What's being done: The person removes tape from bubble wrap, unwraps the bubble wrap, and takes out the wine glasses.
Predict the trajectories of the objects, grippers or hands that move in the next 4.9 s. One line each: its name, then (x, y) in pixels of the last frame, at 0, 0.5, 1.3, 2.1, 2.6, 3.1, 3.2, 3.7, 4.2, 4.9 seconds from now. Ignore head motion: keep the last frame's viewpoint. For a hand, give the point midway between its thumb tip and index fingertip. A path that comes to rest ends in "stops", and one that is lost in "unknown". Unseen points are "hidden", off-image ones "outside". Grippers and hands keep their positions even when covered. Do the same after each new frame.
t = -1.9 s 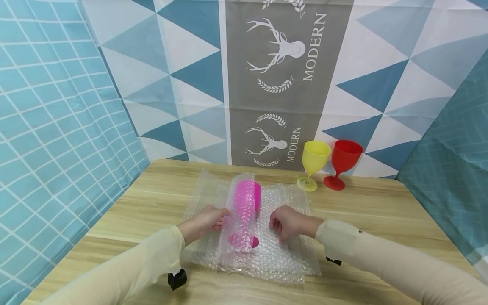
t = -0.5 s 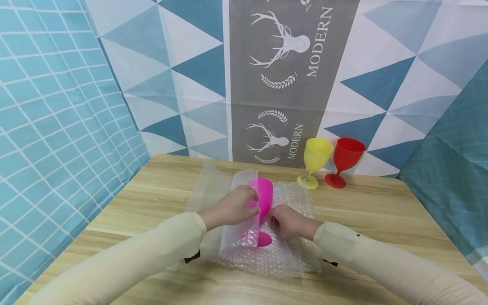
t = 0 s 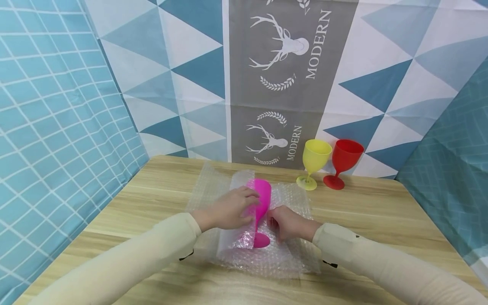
clear bubble wrap sheet: (254, 229) (248, 227) (243, 226) (238, 223) stops
left hand: (253, 213) (231, 224) (210, 221) (192, 220) (193, 226) stops
right hand: (274, 236) (272, 238) (272, 238) (274, 235) (272, 234) (272, 235) (272, 235) (270, 236) (275, 244) (278, 224)

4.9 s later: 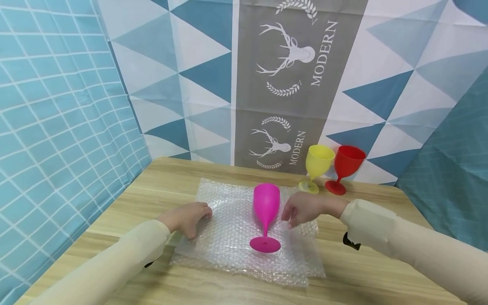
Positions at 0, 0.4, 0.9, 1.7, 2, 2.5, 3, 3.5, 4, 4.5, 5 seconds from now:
pink plastic wine glass: (266, 213) (266, 213) (266, 213) (259, 212) (258, 212) (259, 213) (260, 213) (264, 210) (268, 213) (267, 220) (266, 228)
right hand: (284, 227) (280, 208) (276, 200) (258, 198) (256, 197) (256, 198) (257, 197) (258, 194) (265, 196) (265, 202) (263, 217)

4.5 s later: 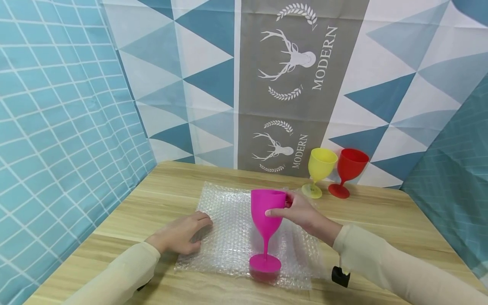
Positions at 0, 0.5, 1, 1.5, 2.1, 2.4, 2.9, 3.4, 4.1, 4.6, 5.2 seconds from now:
pink plastic wine glass: (267, 223) (265, 231) (268, 241) (281, 237) (306, 215) (314, 202) (333, 177) (348, 175) (352, 186) stops
left hand: (200, 235) (200, 235) (201, 235) (201, 235) (201, 234) (201, 235) (201, 236) (201, 236) (203, 232) (203, 223) (191, 213)
right hand: (266, 204) (263, 219) (267, 237) (280, 231) (307, 212) (317, 199) (340, 172) (357, 168) (360, 175) (361, 180) (361, 180)

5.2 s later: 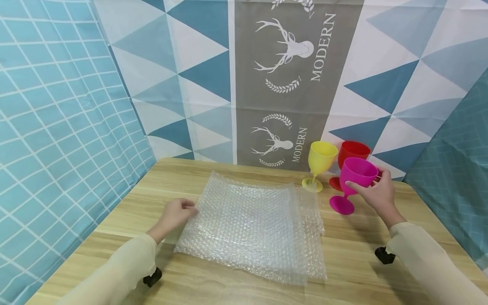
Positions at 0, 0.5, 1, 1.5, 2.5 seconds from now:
right hand: (361, 174) (362, 174) (364, 174) (367, 193) (331, 209)

